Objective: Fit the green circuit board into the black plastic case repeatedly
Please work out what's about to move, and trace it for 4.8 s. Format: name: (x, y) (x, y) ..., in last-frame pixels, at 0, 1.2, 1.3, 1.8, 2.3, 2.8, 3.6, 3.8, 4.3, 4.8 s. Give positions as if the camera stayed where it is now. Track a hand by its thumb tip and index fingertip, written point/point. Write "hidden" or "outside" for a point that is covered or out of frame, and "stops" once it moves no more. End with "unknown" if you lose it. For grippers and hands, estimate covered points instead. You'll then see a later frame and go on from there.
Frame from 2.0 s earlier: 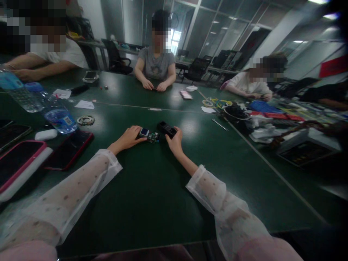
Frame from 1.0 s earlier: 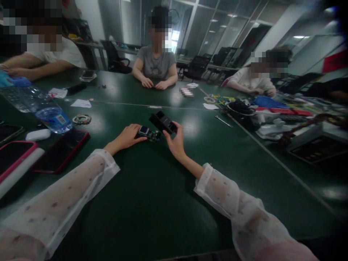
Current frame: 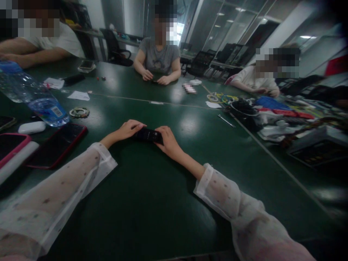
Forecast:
black plastic case: (148, 135) (150, 136) (150, 135) (149, 133) (148, 135) (147, 145) (147, 151) stops
left hand: (143, 124)/(145, 128) (142, 125)/(143, 129) (142, 124)/(144, 128) (138, 122)/(143, 122) (134, 128)/(139, 122) (131, 137)/(135, 133) (131, 140)/(132, 138) (128, 140)/(128, 140) (129, 144)/(131, 143) (128, 144)/(132, 144)
right hand: (156, 141)/(154, 131) (151, 143)/(153, 133) (151, 142)/(154, 133) (152, 141)/(154, 128) (151, 144)/(153, 127) (151, 153)/(153, 137) (152, 163)/(153, 146) stops

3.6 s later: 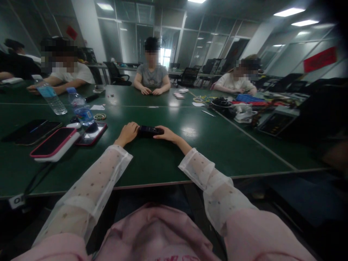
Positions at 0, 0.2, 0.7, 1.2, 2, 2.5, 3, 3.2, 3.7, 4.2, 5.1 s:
black plastic case: (150, 131) (150, 132) (150, 133) (149, 133) (155, 121) (167, 121) (162, 125) stops
left hand: (139, 127)/(139, 127) (137, 128)/(136, 128) (137, 131)/(139, 132) (137, 131)/(139, 132) (137, 130)/(139, 132) (136, 131)/(138, 133) (135, 131)/(136, 134) (135, 132)/(136, 134) (136, 131)/(134, 133) (135, 129)/(129, 127) (137, 125)/(125, 125)
right hand: (154, 138)/(153, 129) (154, 138)/(153, 129) (153, 139)/(154, 130) (153, 139)/(153, 131) (158, 126)/(158, 122) (166, 125)/(171, 121) (163, 130)/(167, 121) (167, 121)/(170, 120) (174, 125)/(179, 125) (172, 122)/(181, 124) (169, 122)/(180, 125)

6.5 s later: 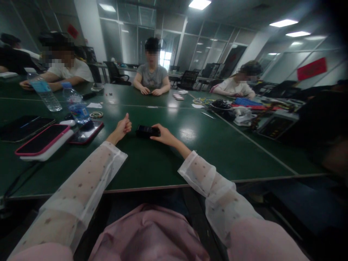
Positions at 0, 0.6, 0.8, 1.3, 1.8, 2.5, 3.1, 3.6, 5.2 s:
left hand: (131, 111)/(124, 124) (137, 117)/(129, 125) (141, 121)/(136, 126) (144, 123)/(143, 128) (144, 124)/(144, 127) (145, 125)/(144, 127) (144, 124)/(144, 128) (139, 119)/(136, 124) (132, 131)/(123, 127)

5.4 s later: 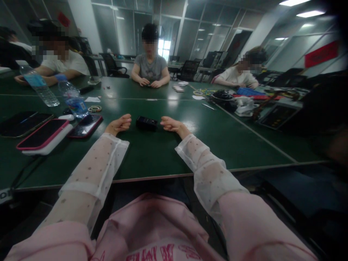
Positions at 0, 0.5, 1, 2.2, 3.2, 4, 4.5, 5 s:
black plastic case: (147, 124) (147, 124) (147, 124) (147, 124) (146, 119) (150, 113) (161, 114) (161, 114)
left hand: (131, 122)/(122, 119) (132, 120)/(123, 118) (131, 119)/(122, 118) (114, 99)/(128, 100) (133, 108)/(143, 115) (143, 126)/(143, 116) stops
right hand: (160, 124)/(168, 119) (163, 117)/(172, 116) unknown

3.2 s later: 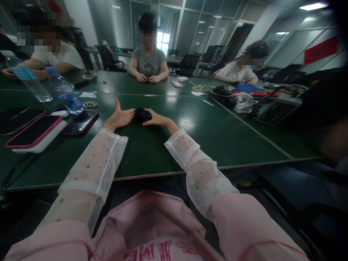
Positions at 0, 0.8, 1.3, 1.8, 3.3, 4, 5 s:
black plastic case: (144, 115) (148, 109) (160, 111) (160, 111) (144, 116) stops
left hand: (129, 104)/(141, 112) (141, 122)/(140, 112) (141, 122)/(140, 115) (141, 122)/(140, 115) (141, 123)/(138, 109) (140, 111)/(139, 115) (137, 107)/(139, 115)
right hand: (143, 125)/(142, 109) (149, 112)/(152, 105) (158, 113)/(166, 106) (158, 113)/(164, 108) (148, 123)/(149, 112) stops

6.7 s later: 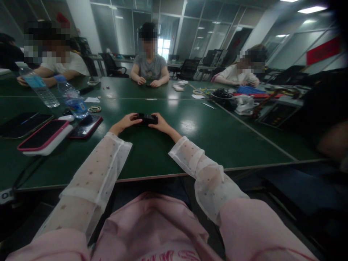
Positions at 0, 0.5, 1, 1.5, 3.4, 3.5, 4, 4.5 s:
black plastic case: (146, 119) (145, 112) (139, 113) (133, 114) hidden (139, 118) (139, 119) (138, 116)
green circuit board with small screen: hidden (145, 121) (145, 121) (145, 121) (151, 117) stops
left hand: (142, 120)/(141, 115) (141, 116)/(138, 108) unknown
right hand: (149, 126)/(150, 115) (154, 111)/(155, 109) (163, 117)/(164, 113) (164, 113)/(163, 111) (156, 120)/(155, 113) (156, 120)/(155, 114) (156, 120)/(155, 114) (153, 122)/(151, 115)

